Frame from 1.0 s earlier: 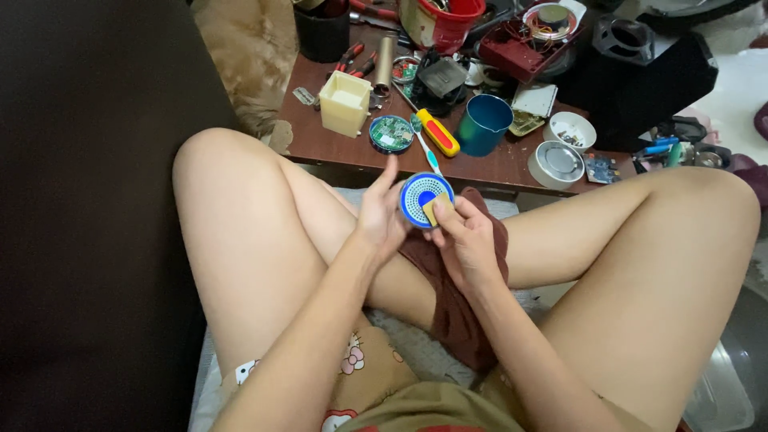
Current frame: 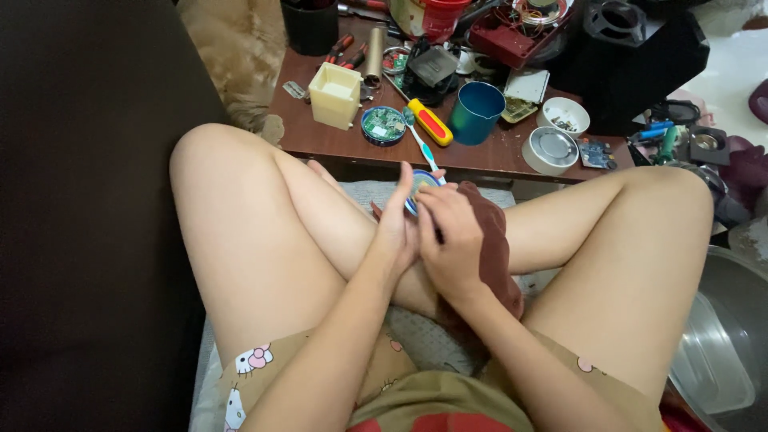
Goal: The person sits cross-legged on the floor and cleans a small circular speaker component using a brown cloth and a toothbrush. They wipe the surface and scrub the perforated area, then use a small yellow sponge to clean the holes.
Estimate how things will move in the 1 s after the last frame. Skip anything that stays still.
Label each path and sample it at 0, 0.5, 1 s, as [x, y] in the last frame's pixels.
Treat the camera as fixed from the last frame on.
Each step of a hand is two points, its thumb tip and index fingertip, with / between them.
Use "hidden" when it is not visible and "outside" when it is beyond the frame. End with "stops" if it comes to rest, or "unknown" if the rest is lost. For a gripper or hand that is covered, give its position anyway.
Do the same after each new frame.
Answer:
left hand: [399, 165]/[439, 174] [370, 166]/[431, 165] [372, 166]/[430, 170]
right hand: [421, 209]/[422, 195] [410, 220]/[409, 193] [413, 219]/[408, 198]

